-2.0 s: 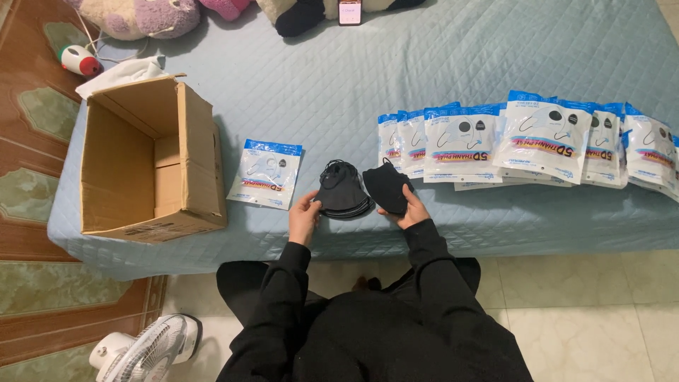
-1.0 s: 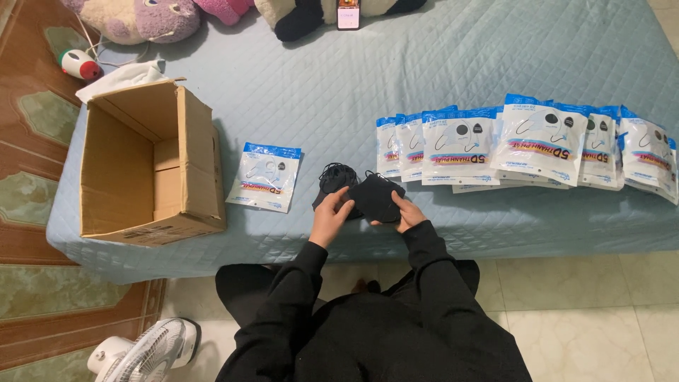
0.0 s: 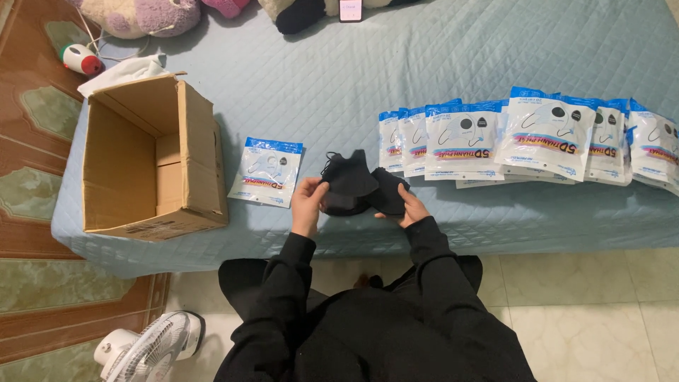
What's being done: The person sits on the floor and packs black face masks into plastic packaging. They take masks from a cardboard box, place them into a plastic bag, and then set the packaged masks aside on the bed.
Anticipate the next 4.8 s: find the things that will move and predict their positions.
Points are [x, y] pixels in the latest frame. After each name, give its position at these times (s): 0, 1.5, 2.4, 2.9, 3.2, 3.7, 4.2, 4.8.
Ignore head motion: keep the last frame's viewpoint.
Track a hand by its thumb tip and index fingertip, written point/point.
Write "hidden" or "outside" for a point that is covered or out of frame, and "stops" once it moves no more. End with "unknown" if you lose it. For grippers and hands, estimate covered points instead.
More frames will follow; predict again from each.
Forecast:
black face mask: [348, 176] [335, 183] [335, 183] hidden hidden hidden hidden hidden
black face mask: hidden hidden hidden [360, 178] [337, 178] [333, 182] stops
left hand: [326, 185]/[325, 182] [358, 200]/[352, 183] [359, 202]/[359, 197] [334, 188]/[332, 185] [316, 194]/[312, 187] [319, 199]/[310, 186] [362, 199]/[354, 178] [362, 200]/[358, 186]

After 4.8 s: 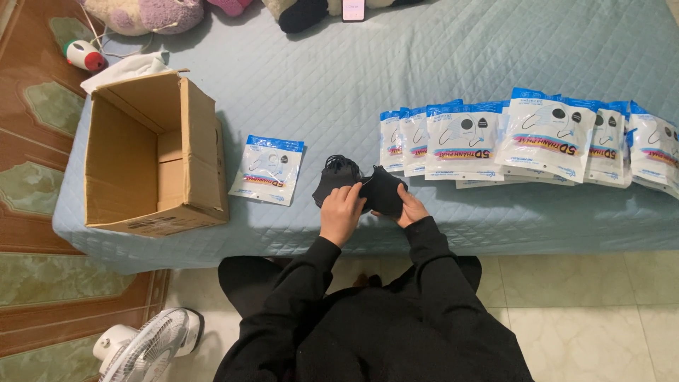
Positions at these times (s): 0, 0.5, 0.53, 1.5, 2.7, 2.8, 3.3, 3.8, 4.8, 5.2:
small bunch of black face masks: [383, 191] [381, 191] [382, 192] [372, 208] hidden hidden hidden hidden hidden hidden
stack of black face masks: [335, 179] [335, 179] [335, 179] [335, 179] [335, 195] [336, 198] [315, 210] [263, 259] [214, 256] [245, 250]
white and blue plastic mask bag: [268, 170] [268, 170] [268, 170] [268, 170] [268, 170] [268, 170] [268, 170] [268, 170] [268, 168] [291, 191]
left hand: [363, 198]/[360, 184] [359, 199]/[357, 197] [356, 196]/[355, 194] [348, 205]/[349, 201] [347, 198]/[337, 194] [349, 200]/[340, 190] [321, 204]/[315, 196] [313, 250]/[304, 218] [259, 245]/[251, 231] [278, 232]/[273, 217]
right hand: [400, 183]/[380, 180] [400, 183]/[380, 180] [399, 183]/[381, 181] [390, 199]/[378, 201] [352, 202]/[369, 176] [350, 202]/[368, 178] [347, 195]/[353, 190] [300, 240]/[299, 234] [275, 193]/[282, 191] [294, 214]/[297, 213]

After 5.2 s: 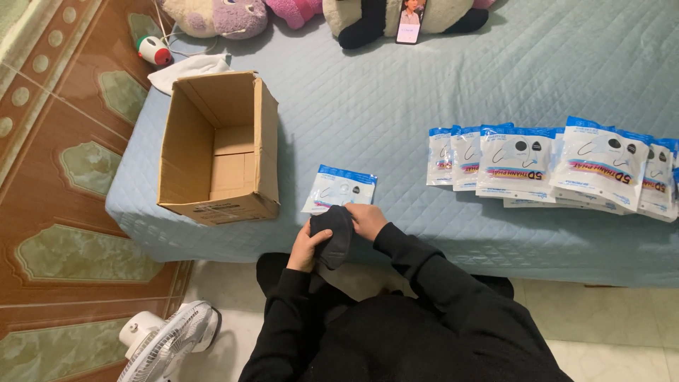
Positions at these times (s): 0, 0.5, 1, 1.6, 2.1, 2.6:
stack of black face masks: [333, 235] [347, 245] [354, 244] [374, 237] hidden hidden
white and blue plastic mask bag: [342, 193] [363, 203] [367, 211] [379, 208] [395, 195] [464, 171]
left hand: [332, 230]/[326, 215] [348, 239]/[336, 216] [337, 230]/[339, 223] [376, 235]/[373, 233] [384, 215]/[382, 200] [441, 203]/[440, 198]
right hand: [343, 215]/[345, 214] [358, 217]/[359, 217] [359, 228]/[362, 230] [376, 227]/[378, 230] [405, 226]/[432, 197] [450, 203]/[449, 195]

